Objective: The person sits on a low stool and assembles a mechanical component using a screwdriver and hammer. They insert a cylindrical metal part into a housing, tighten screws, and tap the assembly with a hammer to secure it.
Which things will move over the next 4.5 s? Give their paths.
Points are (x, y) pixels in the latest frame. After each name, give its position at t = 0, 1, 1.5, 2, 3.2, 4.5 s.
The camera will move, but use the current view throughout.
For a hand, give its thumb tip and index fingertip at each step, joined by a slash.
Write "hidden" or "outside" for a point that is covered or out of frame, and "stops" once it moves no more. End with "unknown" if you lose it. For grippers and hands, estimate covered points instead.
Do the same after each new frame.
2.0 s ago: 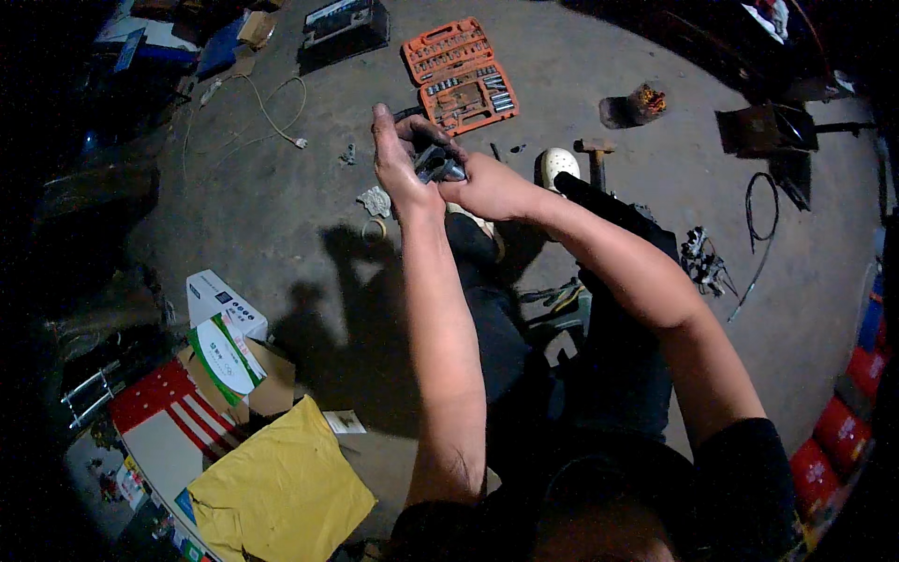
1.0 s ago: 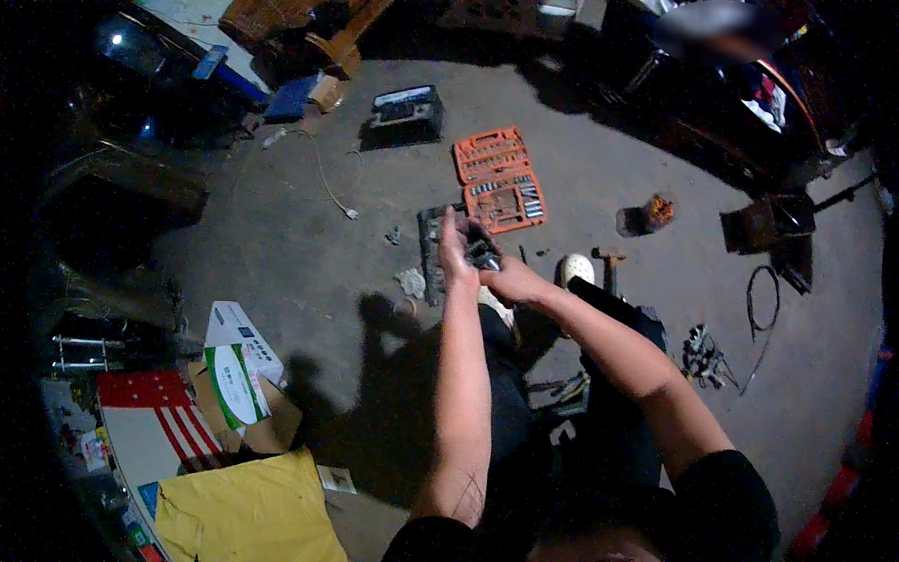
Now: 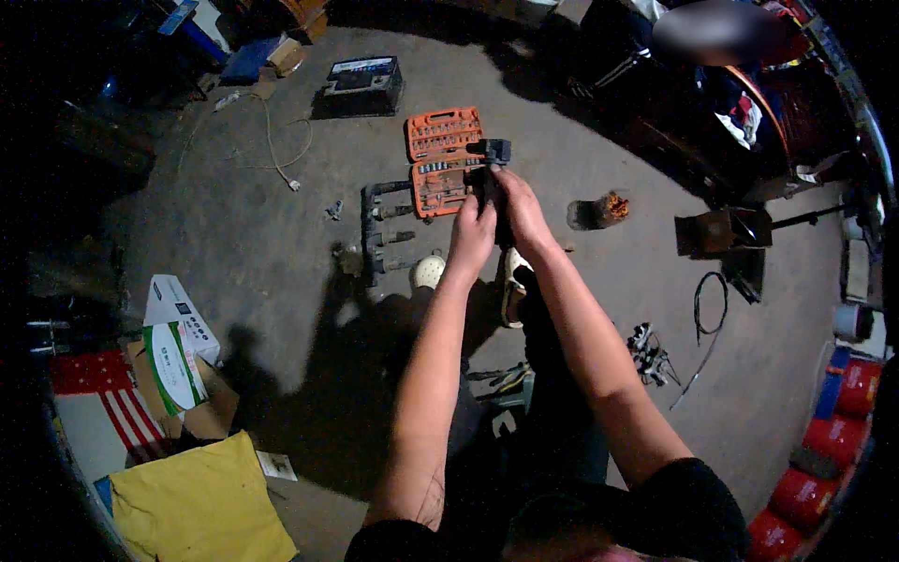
black and silver ignition coil: (490, 176) (484, 191) (396, 195) (416, 259) (455, 271) (467, 272)
black and yellow screwdriver: (469, 239) (469, 239) (469, 239) (469, 239) (458, 206) (451, 217)
left hand: (490, 191)/(494, 186) (491, 194)/(492, 201) (389, 190)/(397, 203) (418, 255)/(417, 266) (465, 272)/(456, 280) (467, 269)/(471, 276)
right hand: (500, 162)/(479, 171) (500, 166)/(488, 177) (517, 160)/(508, 159) (517, 247)/(520, 251) (500, 264)/(502, 258) (481, 277)/(481, 273)

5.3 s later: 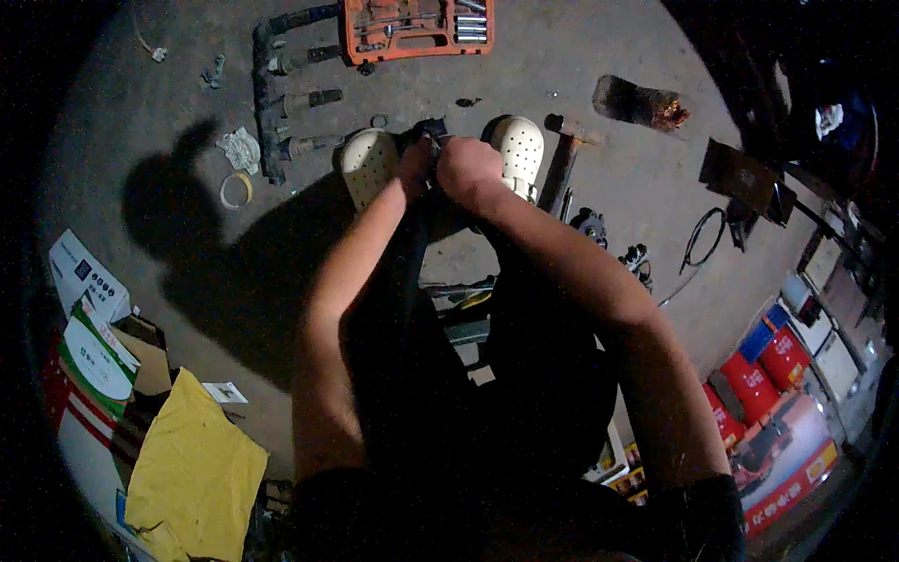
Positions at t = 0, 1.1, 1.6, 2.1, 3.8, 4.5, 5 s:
black and yellow screwdriver: (437, 149) (434, 145) (459, 145) (444, 149) (458, 136) (448, 140) (467, 142)
left hand: (429, 135)/(438, 150) (434, 147)/(429, 142) (423, 139)/(435, 151) (428, 137)/(428, 151) (428, 153)/(404, 136) (447, 149)/(449, 156) (445, 149)/(438, 157)
right hand: (447, 163)/(452, 164) (438, 166)/(442, 170) (453, 147)/(459, 157) (451, 164)/(461, 167) (472, 160)/(465, 140) (458, 164)/(460, 163) (463, 147)/(473, 158)

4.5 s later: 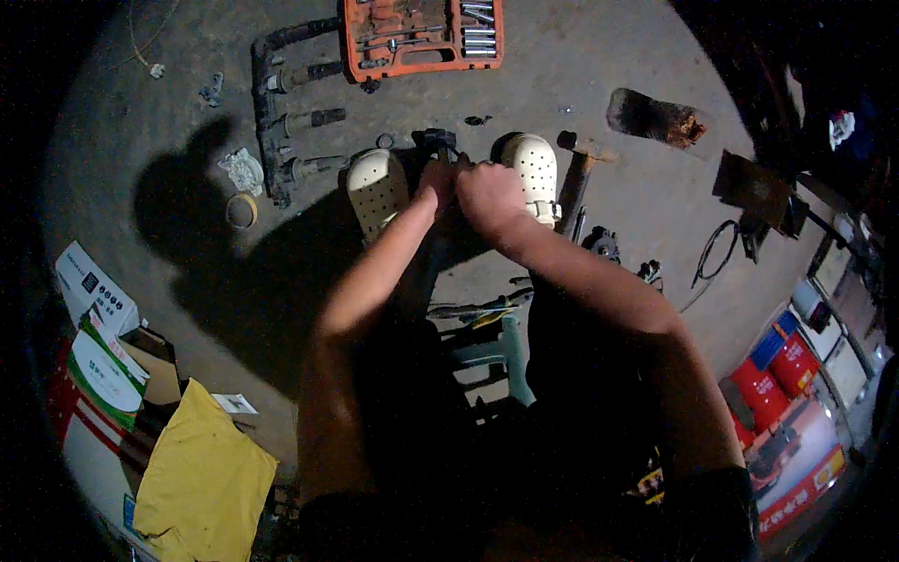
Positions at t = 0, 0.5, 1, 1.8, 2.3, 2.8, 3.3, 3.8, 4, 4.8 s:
black and silver ignition coil: (441, 150) (441, 149) (440, 152) (440, 152) (420, 162) (445, 156) (449, 159) (483, 159) (486, 153) (492, 180)
black and yellow screwdriver: (458, 163) (479, 164) (475, 166) (493, 158) (494, 158) (484, 150) hidden hidden hidden (446, 135)
left hand: (457, 165)/(459, 173) (455, 167)/(449, 174) (451, 164)/(451, 173) (450, 174)/(441, 179) (435, 165)/(429, 175) (449, 158)/(460, 176) (452, 142)/(472, 165) (496, 176)/(492, 173) (504, 185)/(495, 176) (477, 187)/(469, 171)
right hand: (469, 187)/(470, 185) (473, 168)/(484, 178) (477, 171)/(474, 166) (504, 183)/(490, 166) (503, 172)/(500, 160) (495, 181)/(496, 147) (484, 148)/(480, 126) (497, 136)/(495, 110) (493, 157)/(502, 113) (489, 207)/(496, 151)

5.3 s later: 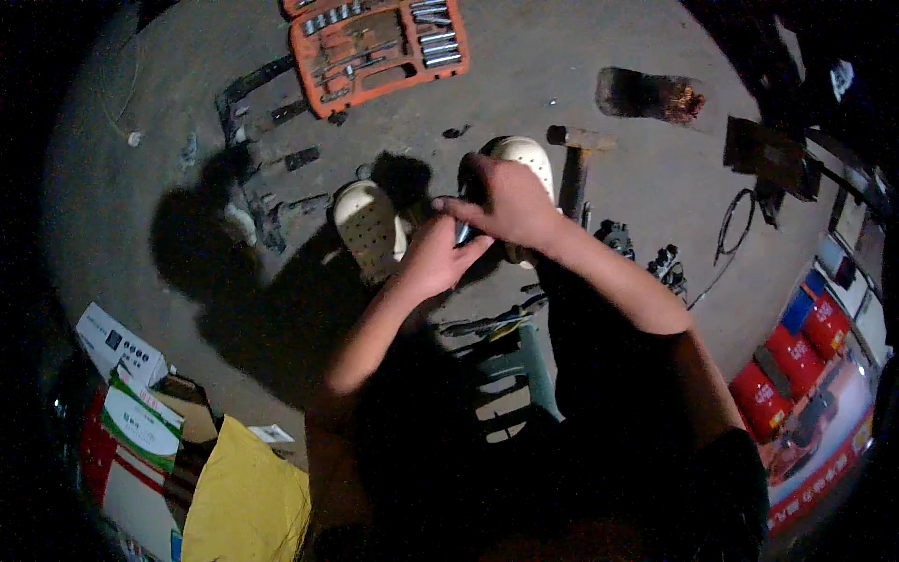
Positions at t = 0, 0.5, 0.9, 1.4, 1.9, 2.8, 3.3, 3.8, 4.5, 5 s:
black and silver ignition coil: (466, 211) (433, 207) (376, 203) (391, 171) (410, 173) (437, 186) (433, 191) (438, 192) (427, 175) (422, 170)
black and yellow screwdriver: (384, 189) (384, 189) (407, 194) (414, 216) (426, 206) (468, 196) (467, 198) (459, 212) (440, 204) (440, 196)
left hand: (484, 235)/(471, 221) (450, 219)/(442, 225) (386, 205)/(386, 209) (399, 189)/(390, 181) (414, 204)/(400, 183) (457, 202)/(435, 176) (438, 191)/(451, 198) (453, 205)/(452, 213) (442, 201)/(421, 191) (439, 184)/(431, 187)
right hand: (447, 207)/(475, 180) (447, 170)/(463, 173) (419, 232)/(428, 213) (433, 244)/(442, 216) (496, 215)/(492, 162) (504, 204)/(493, 181) (501, 208)/(494, 192) (505, 208)/(495, 192) (487, 212)/(487, 180) (495, 203)/(491, 176)

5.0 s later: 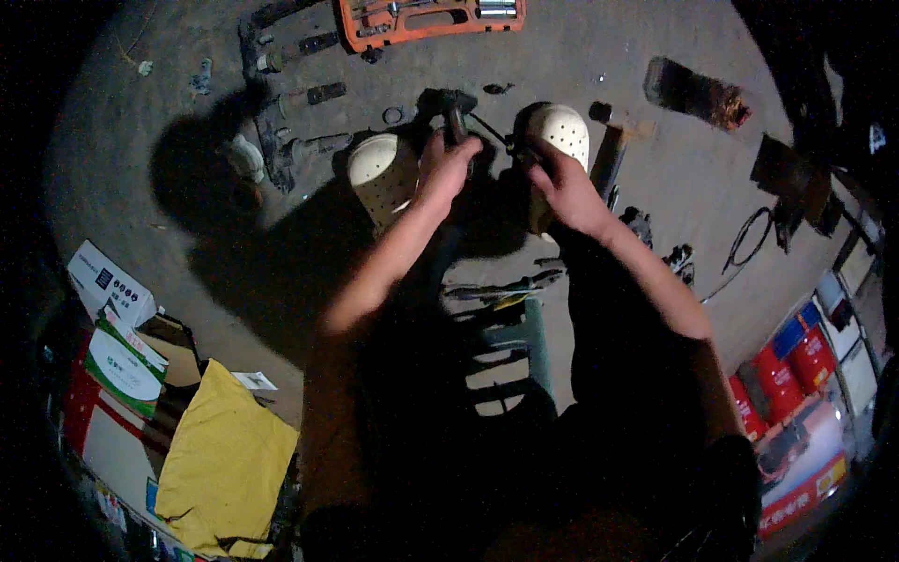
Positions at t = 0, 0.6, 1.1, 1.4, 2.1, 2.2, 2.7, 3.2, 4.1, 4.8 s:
black and silver ignition coil: (455, 122) (455, 119) (456, 120) (453, 109) (435, 123) (442, 124) (412, 124) (416, 132) stops
black and yellow screwdriver: (511, 143) (509, 148) (506, 138) (494, 129) (480, 132) (481, 136) (493, 159) (494, 156) (460, 170) (402, 100)
left hand: (472, 139)/(461, 141) (464, 146)/(434, 130) (478, 150)/(454, 135) (484, 135)/(459, 122) (433, 134)/(421, 107) (446, 140)/(433, 108) (413, 141)/(401, 119) (416, 155)/(411, 133) (446, 182)/(460, 153) (406, 111)/(386, 84)
right hand: (530, 168)/(529, 140) (526, 173)/(524, 143) (518, 163)/(523, 148) (505, 153)/(506, 134) (486, 159)/(490, 138) (489, 162)/(492, 139) (500, 181)/(494, 156) (500, 177)/(502, 158) (467, 199)/(453, 157) (590, 185)/(608, 186)

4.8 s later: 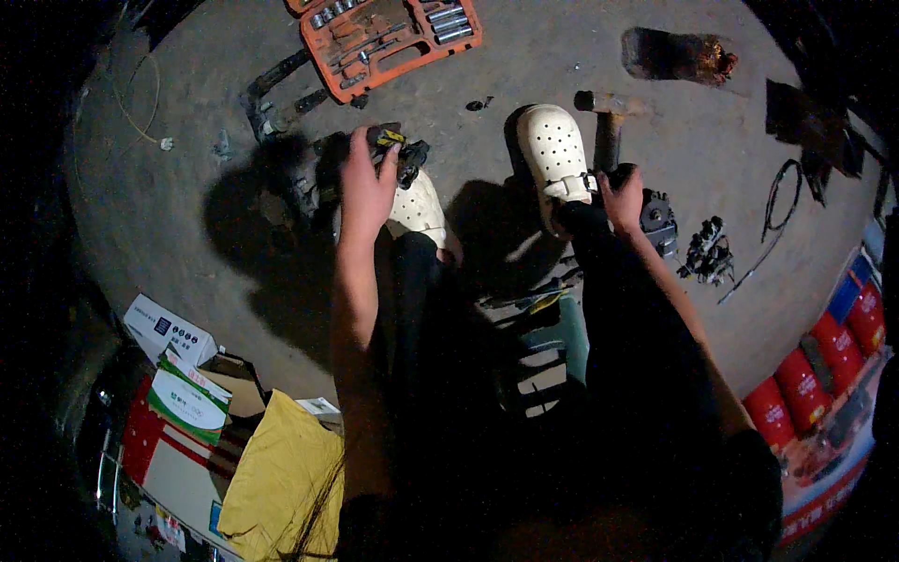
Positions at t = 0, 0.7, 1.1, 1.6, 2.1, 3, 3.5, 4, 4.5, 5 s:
black and yellow screwdriver: (389, 138) (392, 114) (404, 118) (399, 119) (410, 129) (424, 134) (414, 141) (391, 169) (415, 153) (426, 150)
rusty hammer: (610, 129) (610, 127) (609, 127) (618, 123) (618, 118) (524, 98) (496, 103) (461, 157) (551, 144) (583, 157)
left hand: (395, 147)/(373, 127) (397, 120)/(371, 91) (412, 130)/(391, 103) (408, 132)/(381, 105) (416, 140)/(405, 120) (427, 147)/(415, 132) (422, 152)/(410, 139) (414, 169)/(404, 160) (425, 171)/(413, 156) (433, 162)/(421, 146)
right hand: (601, 175)/(620, 172) (598, 175)/(617, 169) (597, 177)/(615, 171) (612, 171)/(610, 180) (606, 165)/(612, 182) (582, 145)/(590, 167) (546, 153)/(557, 169) (523, 189)/(540, 173) (549, 190)/(552, 174) (564, 190)/(561, 169)

